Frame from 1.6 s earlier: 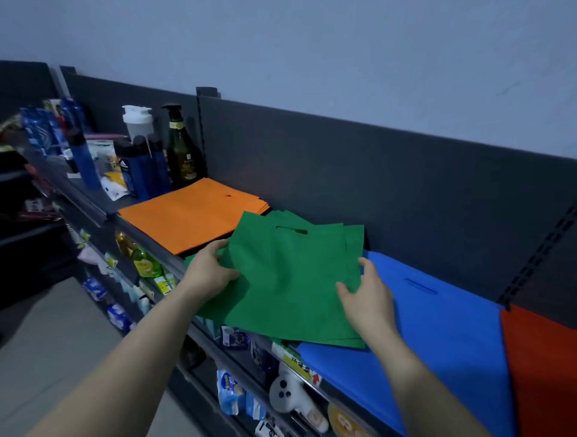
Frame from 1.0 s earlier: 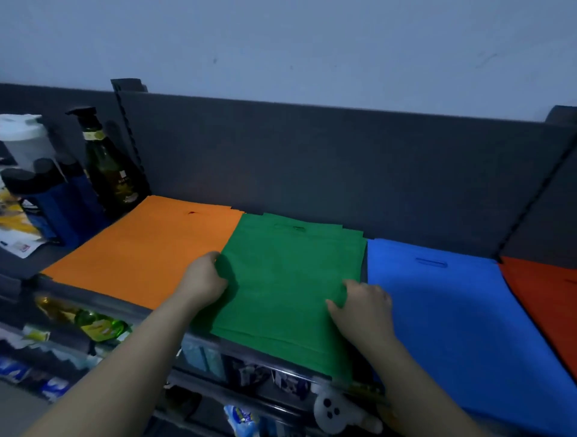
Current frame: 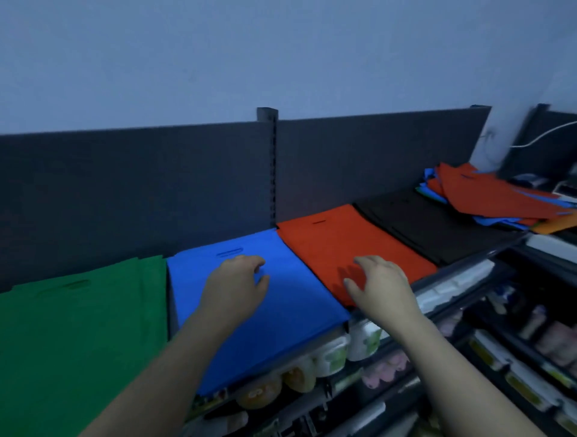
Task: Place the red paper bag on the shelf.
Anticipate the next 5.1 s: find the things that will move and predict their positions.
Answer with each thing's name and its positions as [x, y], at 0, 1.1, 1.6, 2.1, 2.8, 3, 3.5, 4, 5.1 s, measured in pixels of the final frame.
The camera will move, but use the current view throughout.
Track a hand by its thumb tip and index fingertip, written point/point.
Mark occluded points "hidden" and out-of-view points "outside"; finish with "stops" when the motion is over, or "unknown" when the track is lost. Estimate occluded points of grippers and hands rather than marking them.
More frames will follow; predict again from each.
red bags: [491, 194] [491, 194] [481, 195] [462, 210] [459, 213] [461, 216] [458, 215] [421, 217] [343, 259]
left hand: [266, 271]/[263, 254] [446, 207]/[437, 199] [452, 199]/[436, 200] [441, 209]/[436, 208] [453, 210]/[442, 205] [455, 209]/[438, 207] [448, 209]/[433, 201] [417, 208]/[395, 202] [320, 253]/[298, 247]
right hand: [345, 279]/[354, 257] [496, 214]/[497, 212] [493, 206]/[493, 200] [493, 207]/[492, 197] [496, 209]/[486, 201] [498, 204]/[501, 202] [496, 197]/[493, 184] [454, 195]/[451, 184] [386, 233]/[383, 222]

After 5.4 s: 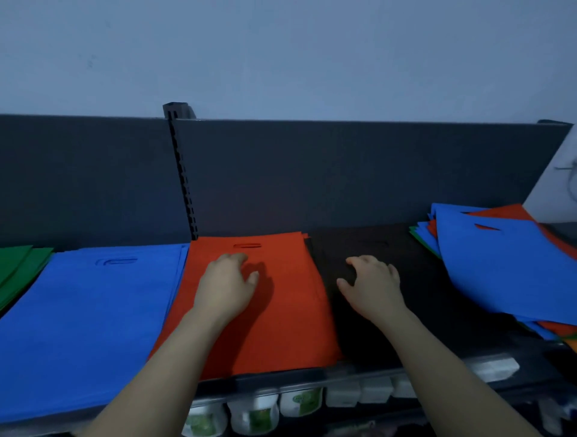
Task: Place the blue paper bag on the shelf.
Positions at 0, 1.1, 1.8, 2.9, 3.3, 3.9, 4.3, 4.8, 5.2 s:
blue bags: [509, 266] [488, 272] [439, 283] [408, 262] [326, 269] [126, 308] [74, 315] [70, 326] [68, 324]
left hand: [255, 269]/[245, 256] [483, 261]/[467, 262] [444, 272]/[434, 268] [399, 249]/[386, 238] [293, 269]/[285, 258] [23, 336]/[22, 301] outside outside [53, 294]/[65, 269]
right hand: [337, 275]/[348, 255] [542, 279]/[547, 281] [534, 281]/[533, 288] [482, 252]/[480, 241] [387, 244]/[384, 232] [200, 274]/[201, 258] [143, 284]/[146, 271] [134, 304]/[147, 291] [159, 296]/[172, 280]

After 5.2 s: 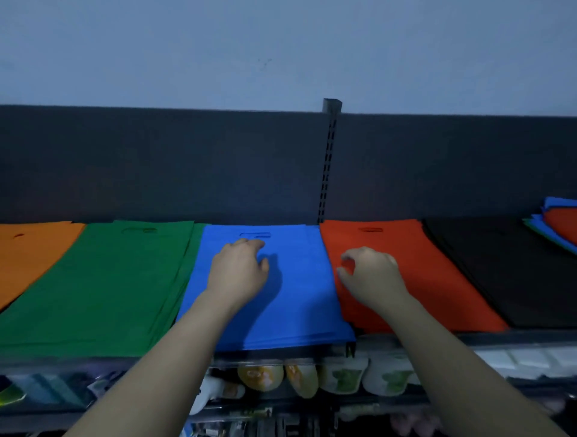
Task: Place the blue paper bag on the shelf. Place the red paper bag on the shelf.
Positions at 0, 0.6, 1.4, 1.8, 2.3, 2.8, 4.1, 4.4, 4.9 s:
red bags: [563, 223] [563, 223] outside outside [553, 268] [544, 271] [545, 272] [556, 274] [530, 256]
left hand: [262, 256]/[260, 238] [445, 253]/[438, 236] outside/[569, 252] outside/[559, 248] [571, 257]/[561, 250] outside/[551, 248] [573, 258]/[546, 248] outside outside/[546, 221]
right hand: [340, 264]/[341, 252] [526, 272]/[526, 260] outside outside outside outside outside outside outside

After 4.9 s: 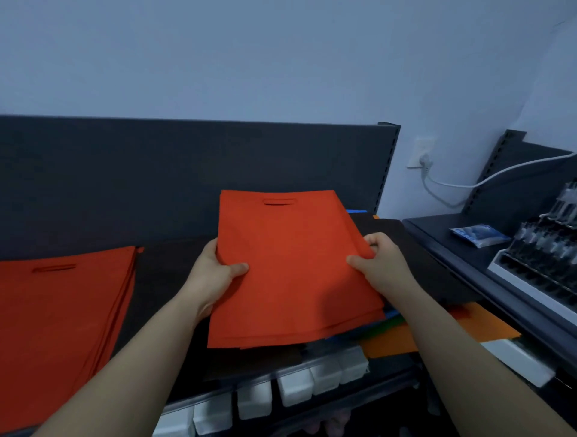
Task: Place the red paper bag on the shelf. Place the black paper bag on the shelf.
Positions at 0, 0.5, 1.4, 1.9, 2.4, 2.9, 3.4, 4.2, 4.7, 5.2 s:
red bags: [290, 268] [189, 276] [131, 325] [50, 324] stops
black bag: [415, 261] [415, 261] [415, 261] [415, 261] [415, 261] [335, 267] [318, 272] [291, 271] [182, 281] [169, 311]
left hand: [248, 262]/[233, 238] [82, 291]/[66, 263] outside [75, 289]/[81, 271] [255, 270]/[251, 263] [304, 271]/[290, 280] [282, 272]/[273, 260] [255, 268]/[254, 250] [153, 281]/[142, 259] [146, 297]/[136, 273]
right hand: [349, 257]/[357, 247] [207, 256]/[218, 242] [58, 331]/[93, 309] [177, 296]/[203, 273] [339, 277]/[355, 267] [348, 287]/[351, 276] [348, 289]/[350, 274] [341, 274]/[358, 268] [263, 272]/[274, 260] [262, 293]/[268, 279]

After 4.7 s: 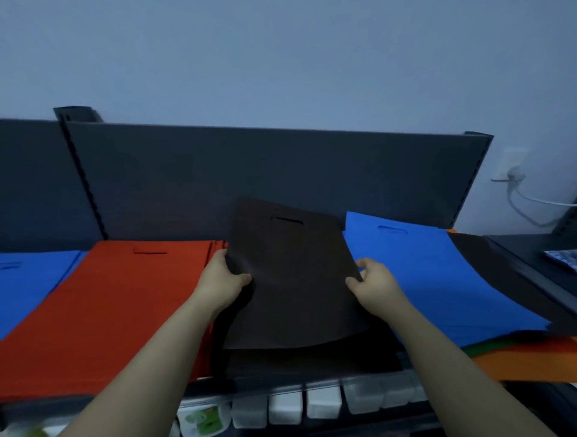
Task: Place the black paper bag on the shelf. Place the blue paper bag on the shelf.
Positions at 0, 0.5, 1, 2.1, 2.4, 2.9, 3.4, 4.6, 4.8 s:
black bag: [293, 278] [280, 304] [299, 292] stops
blue bags: [428, 279] [428, 279] [419, 276] [394, 286] [393, 291] [398, 289] [402, 287] outside outside
left hand: [250, 275]/[239, 253] [241, 288]/[230, 266] [300, 272]/[296, 265] [352, 277]/[337, 267] [353, 276]/[339, 273] [363, 280]/[355, 273] [360, 273]/[345, 253] outside outside
right hand: [347, 277]/[355, 266] [345, 297]/[348, 284] [406, 291]/[422, 280] [457, 287]/[464, 286] [454, 286]/[454, 276] [468, 285]/[474, 279] [448, 280]/[472, 285] [38, 300]/[54, 300] outside/[9, 305]

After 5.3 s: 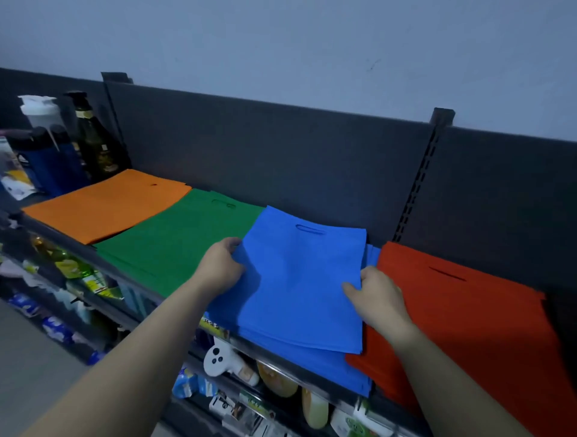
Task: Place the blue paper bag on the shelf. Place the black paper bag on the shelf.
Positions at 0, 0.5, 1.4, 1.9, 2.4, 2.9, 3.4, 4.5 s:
blue bags: [298, 281] [282, 273] [282, 273] [282, 273] hidden hidden hidden hidden
left hand: [239, 264]/[238, 239] [252, 249]/[257, 229] [417, 327]/[425, 301] outside outside outside outside outside
right hand: [346, 278]/[362, 287] [339, 286]/[362, 273] [538, 433]/outside outside outside outside outside outside

